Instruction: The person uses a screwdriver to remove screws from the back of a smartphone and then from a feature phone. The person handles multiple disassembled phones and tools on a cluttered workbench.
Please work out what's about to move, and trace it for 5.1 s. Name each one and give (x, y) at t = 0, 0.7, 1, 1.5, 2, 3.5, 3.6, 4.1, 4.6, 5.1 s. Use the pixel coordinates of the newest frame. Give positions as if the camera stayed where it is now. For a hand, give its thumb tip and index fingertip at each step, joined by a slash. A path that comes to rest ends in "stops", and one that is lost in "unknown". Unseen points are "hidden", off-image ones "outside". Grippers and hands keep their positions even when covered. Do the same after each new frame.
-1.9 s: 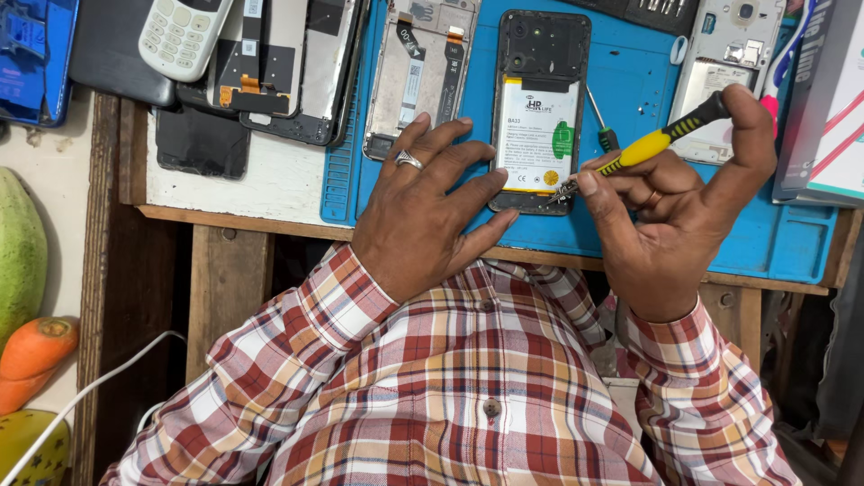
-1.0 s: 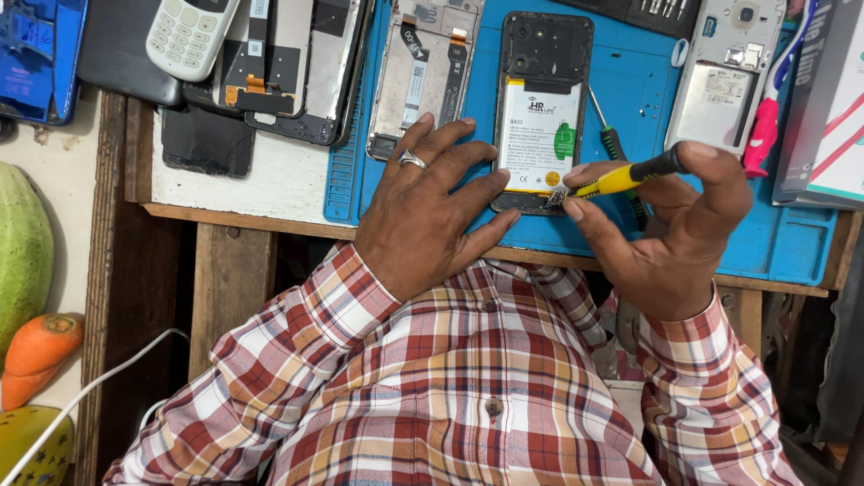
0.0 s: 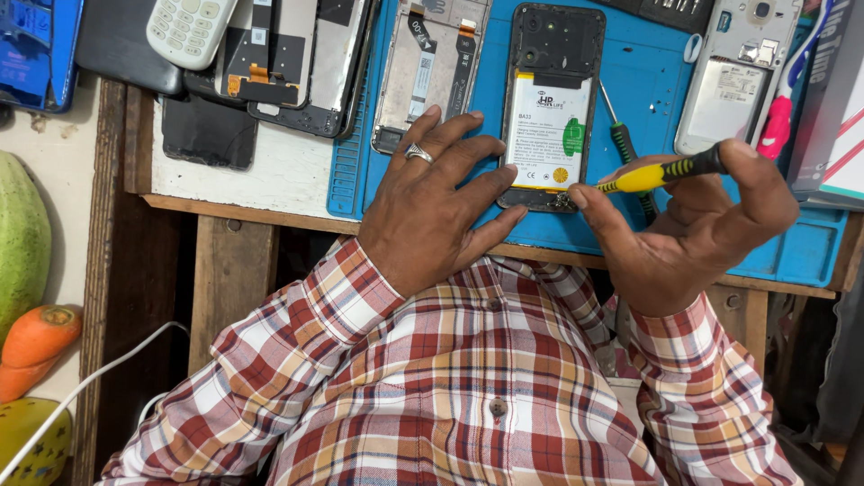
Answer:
yellow and black screwdriver: (644, 177) (640, 170) (629, 172) (630, 181) (620, 173) (614, 180) (619, 177) (615, 171) (627, 160) (624, 165)
right hand: (589, 191)/(715, 160) (597, 181)/(723, 139) (588, 199)/(693, 136) (580, 188)/(699, 149) (579, 197)/(669, 128) (575, 214)/(668, 136) (573, 210)/(677, 135) (579, 203)/(671, 123) (582, 186)/(690, 109) (583, 189)/(691, 130)

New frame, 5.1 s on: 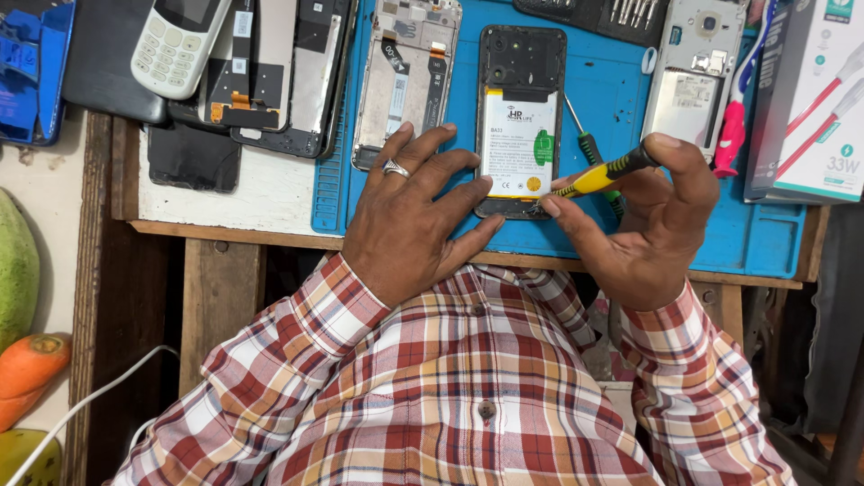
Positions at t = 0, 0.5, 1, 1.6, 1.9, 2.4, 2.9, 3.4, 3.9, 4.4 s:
yellow and black screwdriver: (594, 178) (599, 177) (598, 177) (589, 189) (730, 137) (660, 146) (637, 151) (620, 175) stops
right hand: (559, 201)/(650, 144) (554, 205)/(659, 141) (555, 204)/(651, 134) (550, 209)/(653, 141) (669, 175)/(862, 138) (602, 184)/(738, 115) (587, 186)/(710, 102) (577, 211)/(673, 133) (584, 207)/(676, 142) (582, 207)/(678, 134)

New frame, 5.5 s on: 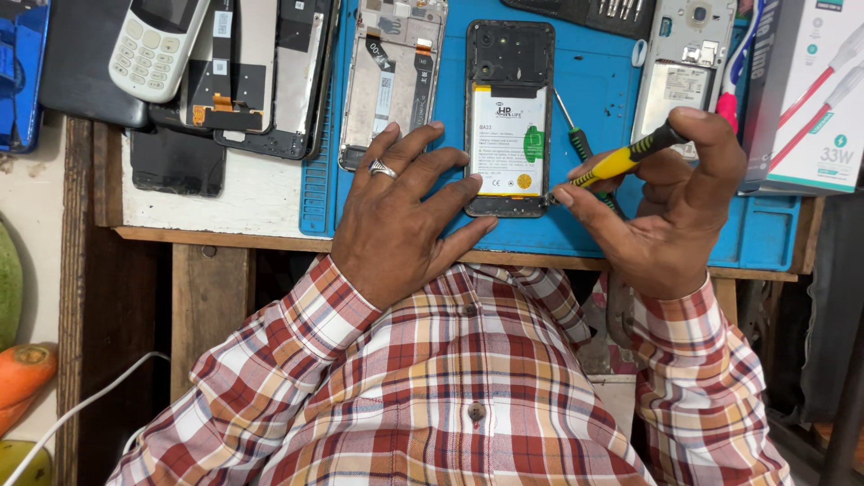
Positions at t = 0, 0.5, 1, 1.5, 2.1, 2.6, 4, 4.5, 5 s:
yellow and black screwdriver: (614, 163) (611, 168) (616, 172) (616, 172) (619, 165) (617, 169) (601, 159) (599, 160) (585, 185)
right hand: (569, 191)/(670, 120) (574, 199)/(664, 126) (576, 204)/(660, 126) (577, 200)/(666, 130) (575, 196)/(666, 116) (565, 195)/(666, 124) (557, 193)/(661, 117) (557, 194)/(658, 119) (538, 203)/(635, 150)

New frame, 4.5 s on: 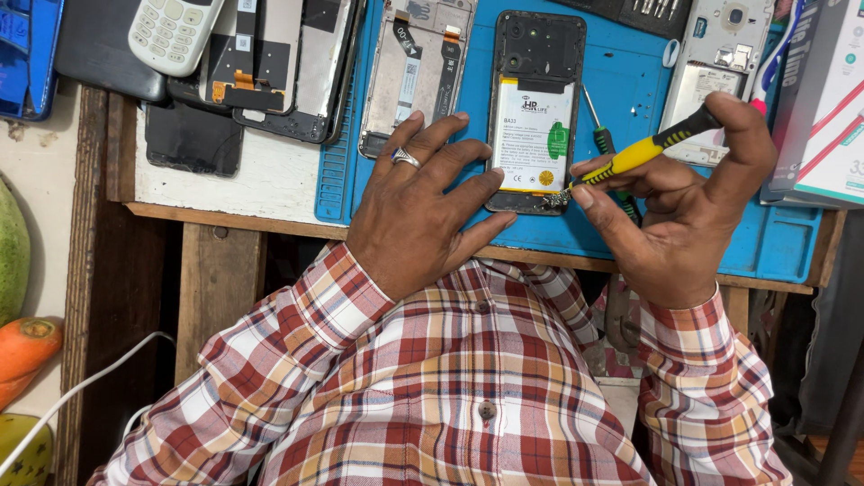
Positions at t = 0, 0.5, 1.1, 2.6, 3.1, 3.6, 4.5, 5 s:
yellow and black screwdriver: (636, 155) (620, 180) (608, 181) (607, 170) (603, 170) (606, 168) (618, 171) (609, 178)
right hand: (586, 188)/(707, 114) (567, 196)/(681, 145) (570, 202)/(656, 139) (559, 201)/(658, 124) (560, 198)/(652, 125) (563, 199)/(658, 129) (565, 191)/(680, 128) (556, 197)/(665, 128)

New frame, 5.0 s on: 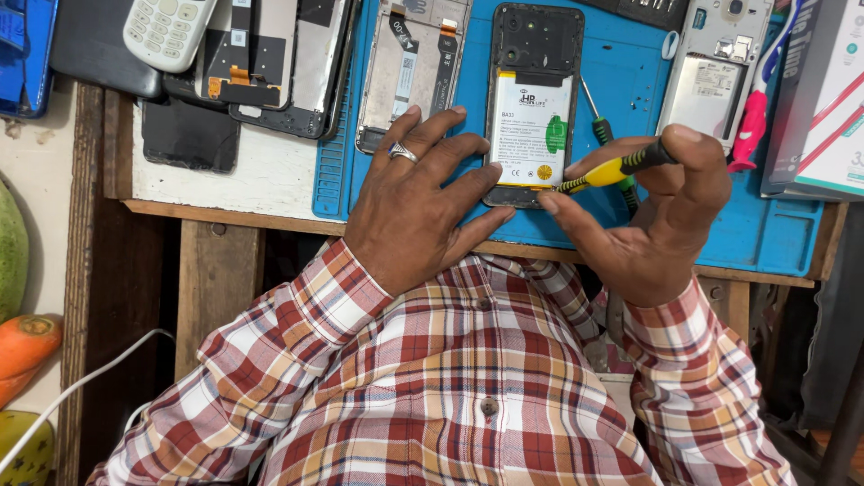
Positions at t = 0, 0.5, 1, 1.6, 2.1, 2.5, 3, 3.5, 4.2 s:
yellow and black screwdriver: (606, 173) (609, 165) (621, 154) (613, 167) (610, 173) (747, 133) (681, 130) (611, 124) (611, 124)
black smartphone with exposed white battery: (533, 107) (534, 106) (537, 104) (535, 105) (534, 105) (537, 105) (545, 91) (551, 79) (586, 79)
left hand: (508, 221)/(490, 178) (508, 220)/(492, 177) (511, 219)/(492, 176) (510, 220)/(491, 177) (508, 220)/(490, 179) (508, 216)/(492, 176) (505, 196)/(500, 174) (567, 167)/outside (593, 158)/outside
right hand: (553, 192)/(662, 122) (563, 190)/(662, 115) (568, 180)/(688, 109) (570, 195)/(670, 110) (575, 197)/(662, 126) (663, 176)/(787, 142) (651, 175)/(648, 138) (612, 164)/(626, 135) (554, 224)/(565, 156)

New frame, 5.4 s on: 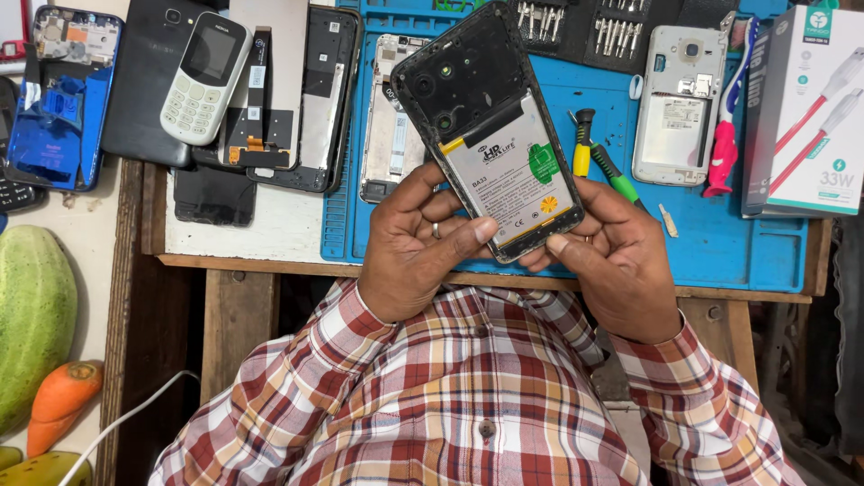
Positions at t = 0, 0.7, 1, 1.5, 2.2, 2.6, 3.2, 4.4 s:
black smartphone with exposed white battery: (489, 135) (487, 138) (479, 137) (485, 141) (493, 140) (498, 143) (496, 139) (503, 153)
left hand: (483, 224)/(477, 163) (474, 210)/(467, 148) (466, 205)/(461, 144) (473, 213)/(469, 149) (473, 216)/(474, 153) (466, 213)/(470, 153) (459, 208)/(466, 149) (461, 210)/(474, 157)
right hand: (556, 239)/(544, 181) (558, 240)/(543, 180) (548, 244)/(566, 177) (542, 251)/(550, 235) (538, 252)/(554, 251) (536, 259)/(574, 250) (556, 256)/(586, 224) (624, 213)/(614, 208)

